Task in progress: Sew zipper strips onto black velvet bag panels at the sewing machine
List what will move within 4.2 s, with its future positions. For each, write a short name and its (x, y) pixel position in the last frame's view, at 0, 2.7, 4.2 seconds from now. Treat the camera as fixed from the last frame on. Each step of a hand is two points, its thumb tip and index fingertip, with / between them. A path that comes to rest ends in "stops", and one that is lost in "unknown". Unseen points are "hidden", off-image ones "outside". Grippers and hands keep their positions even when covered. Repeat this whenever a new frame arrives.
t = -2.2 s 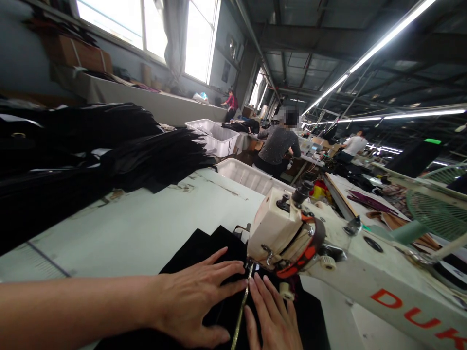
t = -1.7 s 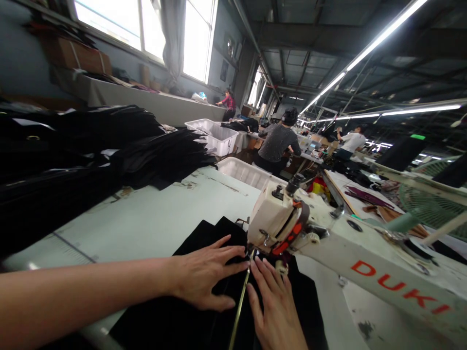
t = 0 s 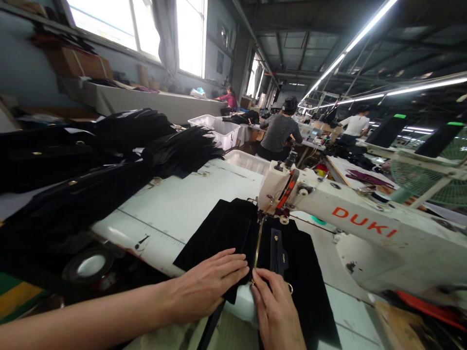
plain black velvet panel: (220, 239) (233, 212) (236, 202)
black velvet panel with attached gold zipper: (290, 269) (292, 240) (295, 235)
left hand: (223, 288)/(252, 273) (240, 257)/(258, 242) (247, 238)/(260, 228)
right hand: (257, 288)/(251, 271) (259, 249)/(252, 239) (265, 216)/(263, 217)

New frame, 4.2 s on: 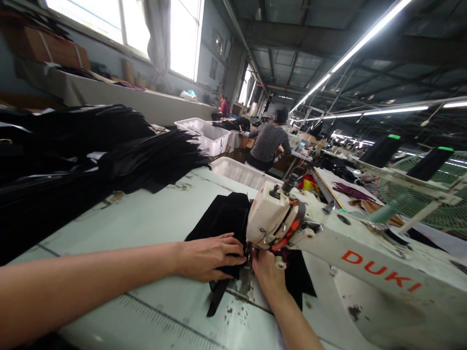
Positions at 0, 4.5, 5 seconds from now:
right hand: (255, 245)/(252, 245) outside outside

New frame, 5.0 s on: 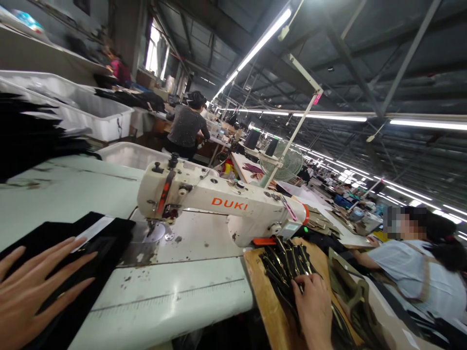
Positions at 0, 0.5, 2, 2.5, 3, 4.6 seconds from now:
black velvet panel with white label and leather tab: hidden outside (87, 283) (76, 287) (72, 284) (89, 242)
black zipper strip with gold teeth: hidden (145, 291) (148, 277) (140, 282) (139, 282) hidden
right hand: (300, 274)/(297, 282) (139, 293)/(153, 302) (155, 268)/(141, 256) (150, 271)/(139, 257) (151, 270)/(138, 260) unknown

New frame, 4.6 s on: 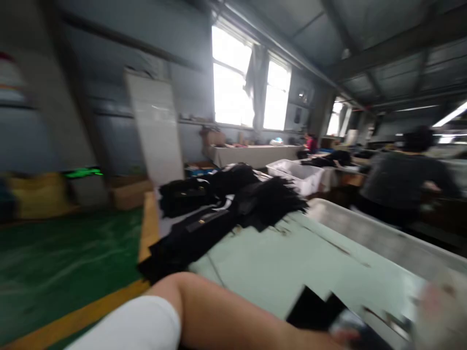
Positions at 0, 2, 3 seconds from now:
black velvet panel with white label and leather tab: (321, 319) outside outside

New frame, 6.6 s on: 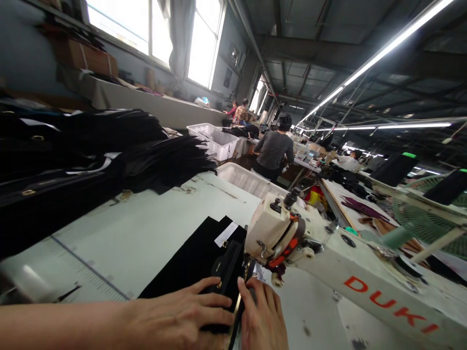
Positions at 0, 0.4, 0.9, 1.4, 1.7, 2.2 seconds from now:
black velvet panel with white label and leather tab: hidden (201, 278) (201, 269) (197, 279) (198, 277) (211, 254)
black zipper strip with gold teeth: (238, 304) (238, 313) (241, 301) (232, 323) (234, 312) (241, 290)
right hand: (251, 308)/(238, 280) (258, 279)/(253, 272) (258, 270)/(256, 271) (261, 288)/(256, 274) (248, 315)/(235, 294) (257, 317)/(240, 301)

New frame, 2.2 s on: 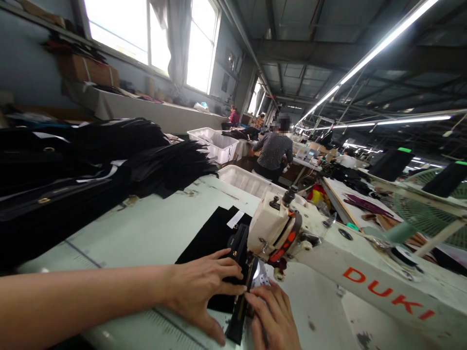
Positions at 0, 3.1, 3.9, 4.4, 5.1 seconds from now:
black velvet panel with white label and leather tab: (215, 253) hidden (288, 345) (286, 332) (284, 326)
black zipper strip with gold teeth: (246, 287) hidden (238, 330) (239, 320) (239, 317)
plain black velvet panel: hidden (157, 238) (191, 302) (192, 297) (194, 296)
left hand: outside/(251, 297) (175, 237)/(165, 247) (212, 345)/(246, 300) (213, 338)/(249, 297) (215, 339)/(250, 298)

